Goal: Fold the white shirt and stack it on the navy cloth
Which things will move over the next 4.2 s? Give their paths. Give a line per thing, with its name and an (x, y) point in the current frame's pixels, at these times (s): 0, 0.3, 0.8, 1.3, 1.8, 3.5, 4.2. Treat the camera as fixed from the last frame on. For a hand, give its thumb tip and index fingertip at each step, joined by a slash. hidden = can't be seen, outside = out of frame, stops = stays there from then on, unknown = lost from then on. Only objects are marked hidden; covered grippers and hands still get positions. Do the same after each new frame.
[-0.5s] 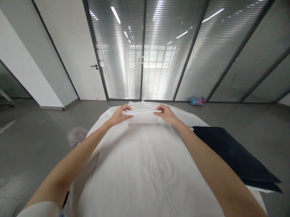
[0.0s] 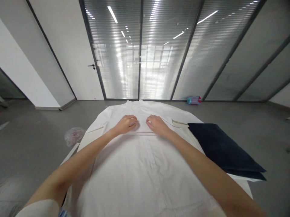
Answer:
small folded white shirt: (141, 126) (141, 128) (140, 127) (139, 127) (141, 126) (231, 154) (221, 140)
large white collared shirt: (143, 160) (143, 160) (143, 160) (143, 160) (143, 160) (143, 160) (145, 148)
left hand: (137, 124)/(139, 123) (140, 125)/(142, 119) (133, 121)/(136, 121) (132, 126)/(130, 119) (130, 128)/(125, 116) (222, 135)/(223, 131) (127, 122)/(127, 120)
right hand: (147, 122)/(146, 123) (141, 123)/(141, 118) (145, 122)/(144, 120) (145, 123)/(147, 119) (152, 121)/(155, 118) (212, 138)/(218, 131) (189, 114)/(194, 114)

